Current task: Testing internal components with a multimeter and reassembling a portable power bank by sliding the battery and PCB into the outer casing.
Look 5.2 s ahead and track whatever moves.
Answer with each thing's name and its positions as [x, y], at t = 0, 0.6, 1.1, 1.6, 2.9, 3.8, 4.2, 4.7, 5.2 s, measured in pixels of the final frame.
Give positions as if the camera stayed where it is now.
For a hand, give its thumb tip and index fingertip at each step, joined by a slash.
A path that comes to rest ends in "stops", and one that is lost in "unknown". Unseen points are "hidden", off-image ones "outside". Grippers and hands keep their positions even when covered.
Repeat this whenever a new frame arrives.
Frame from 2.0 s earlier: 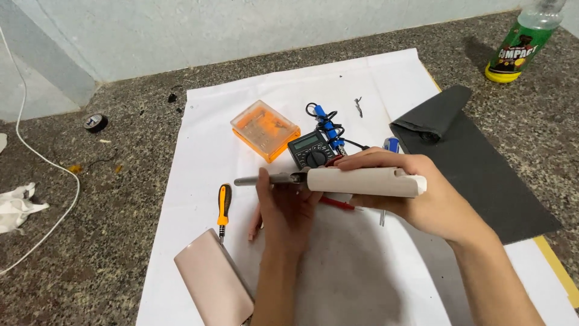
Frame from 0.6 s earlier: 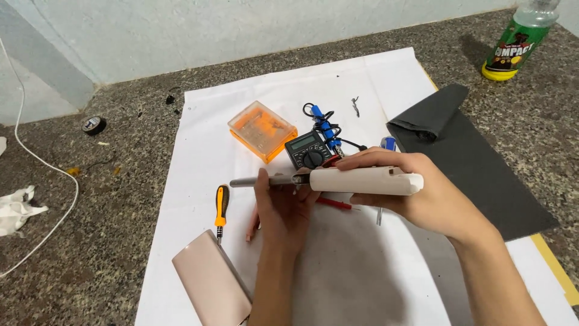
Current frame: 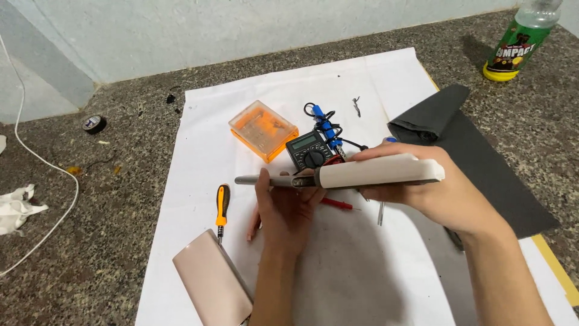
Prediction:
white and black cleaning brush tool: [379, 172] [368, 154] [367, 155] [368, 156] [368, 155] [365, 159] [374, 154] [370, 173] [363, 175]
left hand: [266, 168]/[292, 182] [273, 168]/[307, 169] [271, 168]/[300, 165] [274, 169]/[312, 164] [275, 169]/[310, 163] [274, 169]/[284, 180] [271, 166]/[306, 160] [261, 166]/[301, 155] [259, 168]/[296, 160]
right hand: [363, 196]/[352, 163] [352, 156]/[348, 161] [353, 157]/[351, 172] [354, 156]/[354, 170] [352, 159]/[353, 178] [345, 157]/[347, 174] [366, 166]/[357, 137] [357, 193]/[345, 161] [351, 197]/[338, 164]

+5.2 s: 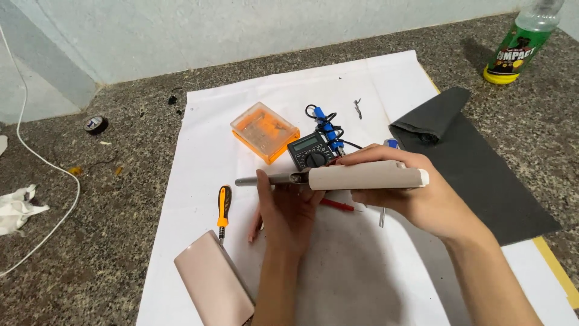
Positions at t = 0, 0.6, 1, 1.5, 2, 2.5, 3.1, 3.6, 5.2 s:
white and black cleaning brush tool: [366, 177] [365, 172] [365, 173] [367, 171] [365, 175] [370, 165] [368, 156] [390, 140] [304, 167]
left hand: [262, 169]/[299, 161] [265, 167]/[301, 157] [267, 167]/[303, 160] [267, 168]/[301, 159] [267, 167]/[295, 177] [273, 168]/[300, 173] [266, 168]/[292, 177] [263, 173]/[288, 174] [259, 168]/[282, 177]
right hand: [354, 198]/[342, 166] [356, 196]/[349, 161] [355, 198]/[346, 163] [356, 195]/[348, 161] [354, 198]/[344, 165] [356, 189]/[350, 154] [355, 162]/[350, 144] [383, 138]/[383, 121] unknown

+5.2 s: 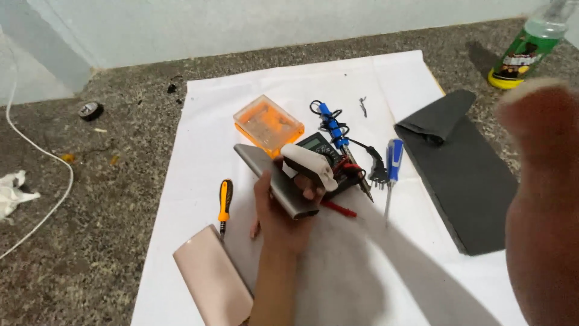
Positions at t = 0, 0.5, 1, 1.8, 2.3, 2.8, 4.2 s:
gray metal power bank casing: [276, 181] [273, 183] [270, 187] [294, 194] [330, 212] [338, 204] [347, 210]
white and black cleaning brush tool: [309, 166] [305, 169] [302, 173] [344, 153] [417, 122] [372, 152] [377, 134]
left hand: [263, 165]/[286, 175] [264, 170]/[279, 162] [264, 177]/[275, 172] [327, 204]/[290, 164] [357, 222]/[315, 193] [353, 227]/[321, 180] [356, 233]/[333, 185]

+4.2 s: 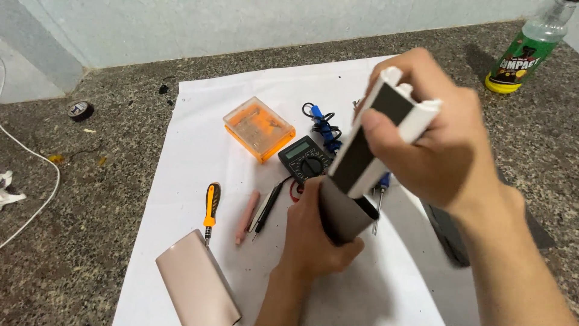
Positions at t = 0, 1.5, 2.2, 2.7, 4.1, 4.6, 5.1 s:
gray metal power bank casing: [346, 213] [344, 208] [344, 208] [343, 206] [305, 191] stops
white and black cleaning brush tool: [377, 136] [373, 134] [373, 124] [372, 118] [350, 142] [365, 138] [393, 87]
left hand: [354, 237]/[331, 187] [354, 236]/[332, 184] [353, 237]/[332, 187] [352, 237]/[332, 186] [332, 218]/[305, 187] [335, 218]/[305, 176] [336, 217]/[302, 175]
right hand: [371, 116]/[376, 97] [363, 124]/[372, 96] [375, 84]/[366, 87] [384, 82]/[384, 57] [336, 169]/[321, 100] [369, 73]/[333, 128] [409, 52]/[369, 70]

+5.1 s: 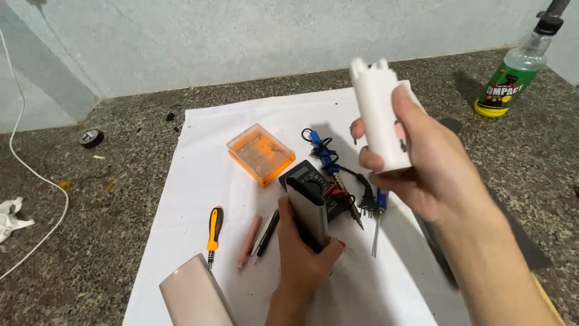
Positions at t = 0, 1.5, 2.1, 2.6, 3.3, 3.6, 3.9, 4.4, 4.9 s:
gray metal power bank casing: [309, 214] [326, 224] [312, 216] [323, 217] [336, 222] [333, 218] [332, 218] [342, 223] [340, 223]
white and black cleaning brush tool: [384, 118] [348, 148] [343, 146] [348, 143] [357, 134] [356, 137] [346, 145] [370, 123] [361, 138]
left hand: [337, 239]/[303, 198] [346, 241]/[310, 201] [338, 235]/[301, 206] [346, 239]/[308, 201] [352, 244]/[316, 203] [350, 242]/[315, 199] [351, 242]/[315, 199] [355, 248]/[319, 201] [356, 248]/[319, 202]
right hand: [396, 88]/[362, 102] [314, 175]/[326, 139] [309, 182]/[306, 148] [319, 181]/[332, 147] [321, 166]/[344, 139] [324, 173]/[339, 146] [319, 178]/[332, 149] [335, 154]/[352, 124] [328, 176]/[344, 149]

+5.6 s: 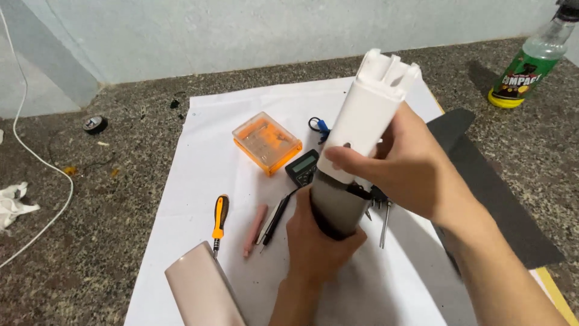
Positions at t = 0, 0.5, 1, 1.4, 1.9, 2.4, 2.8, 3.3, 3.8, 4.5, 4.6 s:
gray metal power bank casing: [338, 207] [347, 211] [340, 210] [346, 210] [349, 215] [349, 213] [350, 212] [353, 217] [346, 208] [296, 208] [296, 209]
white and black cleaning brush tool: [365, 120] [356, 122] [363, 125] [366, 129] [358, 125] [365, 127] [375, 132] [377, 115] [402, 138] [363, 171] [360, 182]
left hand: [360, 232]/[324, 192] [364, 236]/[325, 191] [363, 236]/[323, 190] [364, 235]/[326, 192] [368, 241]/[329, 194] [367, 239]/[330, 194] [369, 238]/[332, 193] [370, 242]/[332, 196] [368, 237]/[328, 192] [260, 190]/[309, 167] [265, 190]/[312, 167]
right hand: [333, 154]/[353, 126] [327, 161]/[344, 132] [337, 164]/[346, 131] [342, 164]/[349, 132] [333, 158]/[345, 129] [339, 164]/[345, 129] [353, 168]/[354, 134] [346, 150]/[363, 106] [377, 175]/[375, 142] [313, 208]/[320, 164] [309, 216]/[320, 171]

